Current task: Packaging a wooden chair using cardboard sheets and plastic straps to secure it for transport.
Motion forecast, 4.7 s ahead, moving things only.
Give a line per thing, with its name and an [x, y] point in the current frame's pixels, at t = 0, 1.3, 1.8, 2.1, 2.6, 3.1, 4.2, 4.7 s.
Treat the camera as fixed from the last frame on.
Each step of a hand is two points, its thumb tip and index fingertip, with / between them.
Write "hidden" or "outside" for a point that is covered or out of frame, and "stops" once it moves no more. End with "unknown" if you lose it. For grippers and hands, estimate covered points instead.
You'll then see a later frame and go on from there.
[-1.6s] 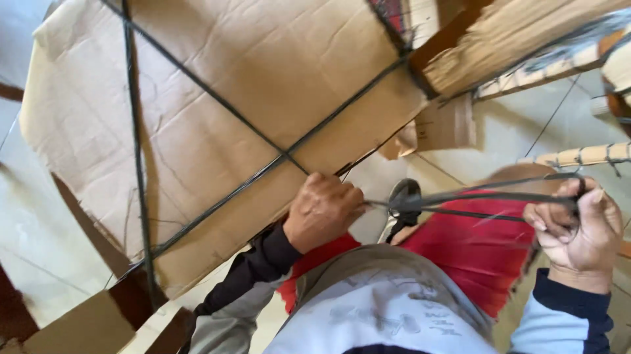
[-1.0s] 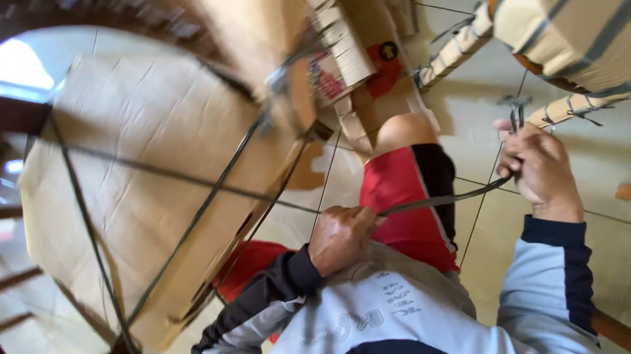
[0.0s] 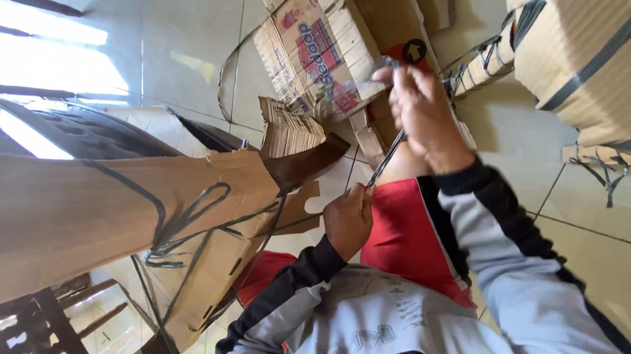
black plastic strap: [386, 160] [314, 191] [331, 200] [236, 133] [179, 159] [174, 154] [113, 196] [118, 163]
left hand: [371, 187]/[365, 203] [382, 177]/[379, 174] [247, 192]/[217, 178] [211, 174]/[210, 162] [99, 185]/[119, 190] [122, 164]/[141, 169] [66, 209]/[95, 207] [138, 184]/[125, 193]
right hand: [397, 69]/[393, 95] [319, 130]/[315, 115] [339, 132]/[320, 112] [354, 123]/[330, 111] [341, 150]/[331, 150] [303, 219]/[301, 230] [139, 196]/[122, 182] [136, 165]/[148, 161]

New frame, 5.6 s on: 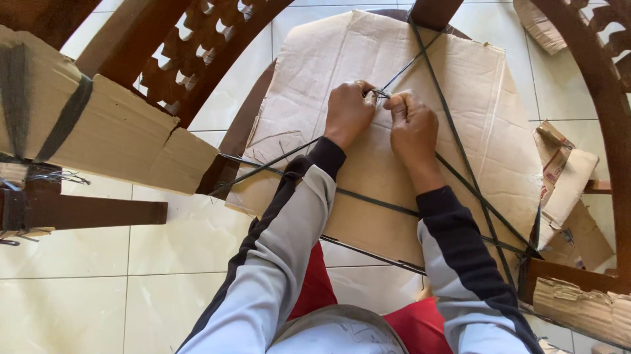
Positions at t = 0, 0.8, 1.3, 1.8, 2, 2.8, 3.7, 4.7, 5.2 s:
black plastic strap: [383, 95] [383, 104] [391, 112] [390, 121] [393, 131] [393, 118] [393, 129] stops
left hand: [373, 95]/[376, 93] [376, 104]/[375, 106] [384, 111]/[388, 108] [378, 116]/[385, 112] [378, 124]/[386, 122] [386, 128]/[393, 104] [389, 132]/[389, 139] [387, 125]/[387, 125] [390, 127]/[390, 125]
right hand: [395, 97]/[386, 110] [384, 97]/[389, 103] [385, 117]/[379, 120] [388, 125]/[382, 139] [399, 150]/[392, 163] [397, 79]/[393, 90] [392, 136]/[389, 131] [413, 102]/[412, 112] [414, 114]/[415, 118]

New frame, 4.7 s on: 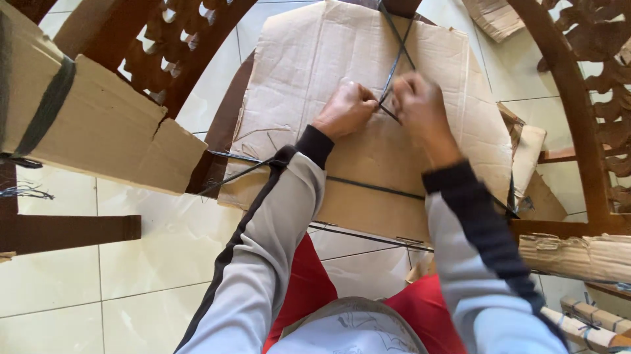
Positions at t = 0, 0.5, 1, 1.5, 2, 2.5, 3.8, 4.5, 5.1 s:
black plastic strap: [385, 108] [385, 111] [384, 111] [387, 111] [406, 127] [397, 125] [507, 193] [507, 193] hidden
flattened printed Sedaap cardboard box: [525, 155] [525, 155] [525, 155] [525, 155] [525, 155] [525, 155] [525, 155] [525, 155] [462, 177]
left hand: [374, 110]/[373, 111] [376, 113]/[375, 111] [376, 106]/[376, 116] [381, 110]/[378, 115] [392, 111]/[385, 99] [384, 118]/[385, 125] [376, 111]/[381, 72] [390, 130]/[387, 91] [350, 116]/[342, 99]
right hand: [398, 84]/[398, 93] [401, 94]/[401, 99] [378, 115]/[376, 114] [407, 101]/[400, 117] [387, 92]/[393, 105] [414, 121]/[408, 132] [399, 135]/[409, 113] [480, 314]/[469, 300] [454, 235]/[451, 239]

